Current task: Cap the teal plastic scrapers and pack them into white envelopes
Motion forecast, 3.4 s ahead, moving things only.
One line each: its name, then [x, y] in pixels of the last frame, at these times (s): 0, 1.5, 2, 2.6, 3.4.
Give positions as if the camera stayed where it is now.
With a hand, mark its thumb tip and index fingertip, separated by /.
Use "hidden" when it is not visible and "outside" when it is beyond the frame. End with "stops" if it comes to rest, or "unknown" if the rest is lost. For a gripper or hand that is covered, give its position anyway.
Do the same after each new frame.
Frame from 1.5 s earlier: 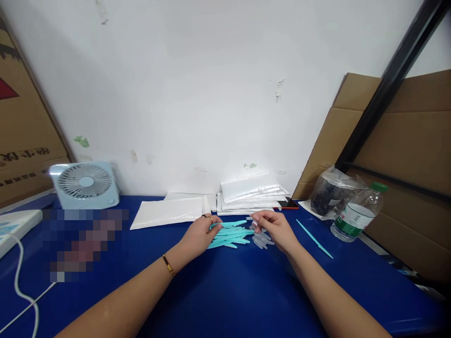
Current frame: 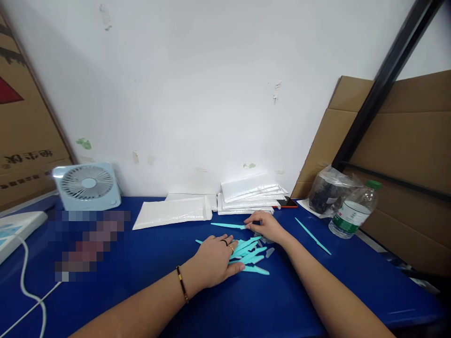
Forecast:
teal plastic scraper: hidden hidden [234, 243] [231, 230] [233, 231]
clear plastic cap: hidden hidden [259, 235] [252, 227] [243, 233]
left hand: [245, 264]/[242, 244] [222, 231]/[219, 232] [228, 242]/[225, 240] [222, 224]/[220, 232] [225, 232]/[230, 227]
right hand: [250, 223]/[248, 221] [249, 230]/[247, 230] [256, 236]/[258, 236] [254, 227]/[253, 229] [247, 229]/[244, 231]

